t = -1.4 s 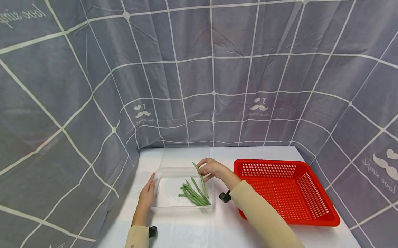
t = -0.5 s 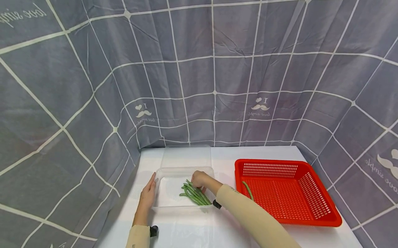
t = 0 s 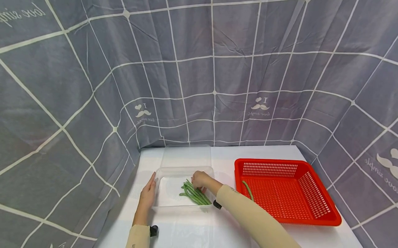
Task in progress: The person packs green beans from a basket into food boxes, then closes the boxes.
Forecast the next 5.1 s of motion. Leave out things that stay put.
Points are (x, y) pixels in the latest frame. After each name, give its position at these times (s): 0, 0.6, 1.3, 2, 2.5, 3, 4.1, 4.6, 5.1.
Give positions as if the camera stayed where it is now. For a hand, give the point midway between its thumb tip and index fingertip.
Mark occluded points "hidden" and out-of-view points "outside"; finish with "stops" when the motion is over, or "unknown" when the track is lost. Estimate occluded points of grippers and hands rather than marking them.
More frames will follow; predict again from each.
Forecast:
right hand: (192, 187) (195, 183) (207, 171) (230, 167) (243, 172) (250, 180) (248, 189) (246, 185) (246, 177)

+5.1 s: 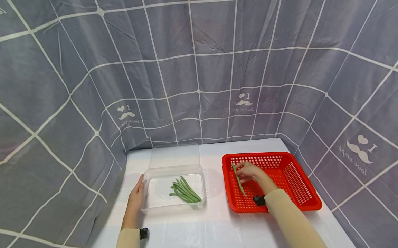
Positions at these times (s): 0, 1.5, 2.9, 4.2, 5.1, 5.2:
green bean: (238, 180) (207, 172) (189, 190) (191, 190) hidden hidden
right hand: (233, 172) (201, 163) (184, 183) (182, 177) (198, 156) (198, 156)

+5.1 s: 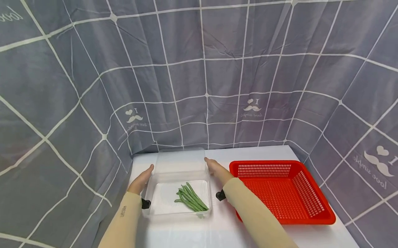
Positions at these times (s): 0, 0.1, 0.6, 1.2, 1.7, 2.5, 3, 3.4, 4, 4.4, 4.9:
translucent plastic box lid: (180, 163) (180, 163) (180, 162) (182, 161) (181, 157) (178, 158) (176, 154) (175, 155) (177, 173) (182, 175) (181, 172)
left hand: (149, 168) (150, 168) (151, 167) (151, 163) (147, 163) (146, 169) (141, 165) (138, 164) (144, 172) (148, 173) (145, 170)
right hand: (204, 161) (204, 161) (205, 162) (206, 160) (205, 159) (206, 164) (206, 161) (209, 159) (211, 161) (212, 154) (214, 151)

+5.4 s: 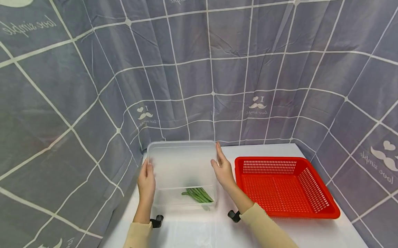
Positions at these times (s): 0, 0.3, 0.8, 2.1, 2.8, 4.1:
translucent plastic box lid: (183, 165) (183, 170) (184, 181) (185, 182) (186, 184) hidden
left hand: (147, 160) (147, 162) (150, 171) (153, 177) (174, 166) unknown
right hand: (213, 152) (212, 157) (211, 166) (211, 170) (195, 165) unknown

